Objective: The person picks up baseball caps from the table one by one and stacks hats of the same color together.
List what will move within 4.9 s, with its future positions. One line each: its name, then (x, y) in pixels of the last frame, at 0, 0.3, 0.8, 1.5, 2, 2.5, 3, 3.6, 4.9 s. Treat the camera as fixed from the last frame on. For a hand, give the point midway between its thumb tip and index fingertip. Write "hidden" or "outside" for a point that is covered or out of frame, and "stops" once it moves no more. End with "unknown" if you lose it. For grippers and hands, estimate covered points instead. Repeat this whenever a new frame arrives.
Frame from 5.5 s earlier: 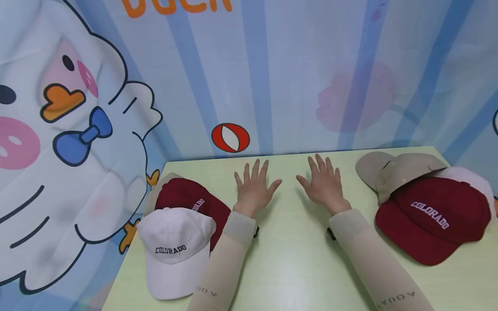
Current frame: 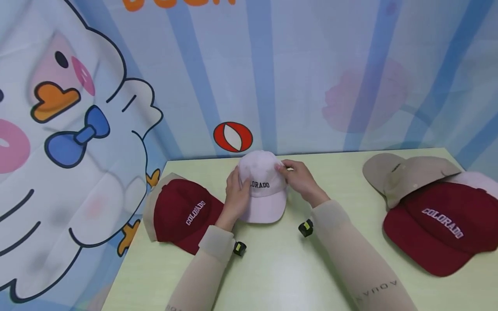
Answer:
left hand: (243, 171) (242, 172) (242, 173) (242, 172) (257, 169) (293, 177) (340, 197) (371, 220) (382, 226)
right hand: (273, 165) (271, 163) (272, 161) (274, 161) (280, 167) (306, 171) (347, 180) (428, 185) (463, 194)

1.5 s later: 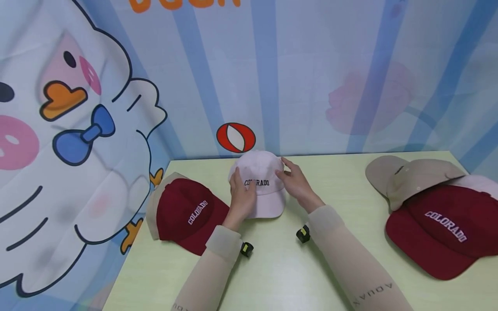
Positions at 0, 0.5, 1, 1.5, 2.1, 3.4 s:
left hand: (245, 172) (260, 170) (295, 177) (342, 198) (373, 222) (384, 228)
right hand: (277, 162) (282, 167) (309, 172) (349, 182) (431, 188) (467, 197)

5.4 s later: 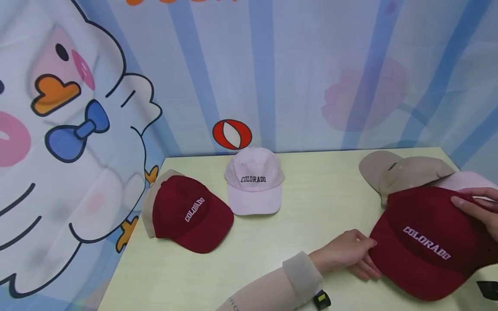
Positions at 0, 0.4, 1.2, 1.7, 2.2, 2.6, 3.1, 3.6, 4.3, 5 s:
maroon COLORADO baseball cap: (430, 241) (405, 235) (361, 221) (346, 216) (336, 204) (331, 197) (330, 189) (328, 183) stops
left hand: (365, 240) (347, 235) (327, 175) (312, 176) (301, 167) (298, 162) (298, 157) (296, 160) (296, 161) (302, 165)
right hand: (434, 191) (403, 188) (355, 179) (340, 172) (346, 167) (342, 158) (339, 153) (338, 150) (338, 149) (326, 155)

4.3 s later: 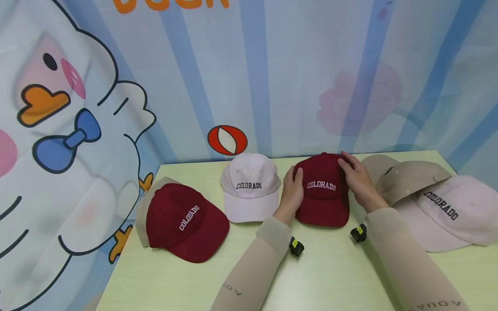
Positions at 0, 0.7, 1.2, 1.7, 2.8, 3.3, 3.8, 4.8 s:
maroon COLORADO baseball cap: (186, 220) (186, 220) (186, 220) (186, 220) (194, 222) (193, 222) (193, 219) (228, 228)
left hand: (292, 165) (298, 171) (278, 177) (247, 185) (170, 191) (166, 189) (172, 182) (219, 180)
right hand: (334, 154) (321, 160) (294, 173) (263, 193) (225, 229) (227, 230) (227, 230) (258, 214)

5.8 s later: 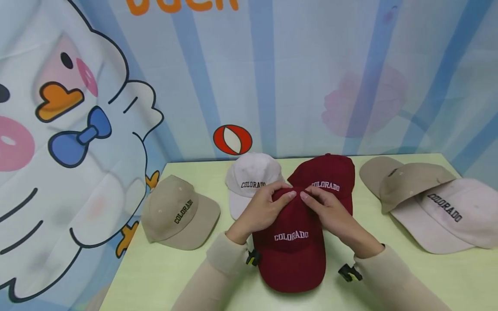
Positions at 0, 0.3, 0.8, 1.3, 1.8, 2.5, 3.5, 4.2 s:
maroon COLORADO baseball cap: (290, 240) (305, 237) (323, 225) (327, 206) (328, 198) stops
left hand: (292, 190) (300, 188) (302, 184) (294, 172) (296, 167) (302, 179) (307, 180) (312, 176)
right hand: (295, 193) (307, 191) (332, 182) (341, 170) (341, 163) (341, 166) (332, 177) (345, 181)

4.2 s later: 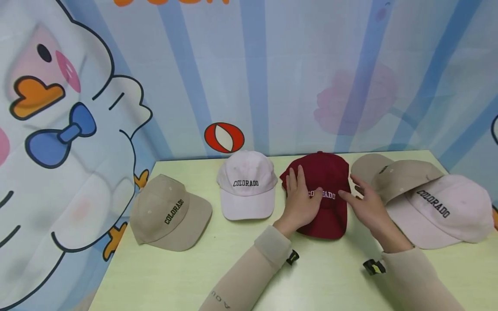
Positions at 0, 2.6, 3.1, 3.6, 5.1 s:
beige COLORADO baseball cap: (396, 178) (392, 159) (396, 154) (384, 150) (307, 232)
left hand: (305, 175) (386, 192) (396, 196) (391, 201) (294, 187)
right hand: (337, 179) (397, 158) (406, 152) (402, 153) (313, 199)

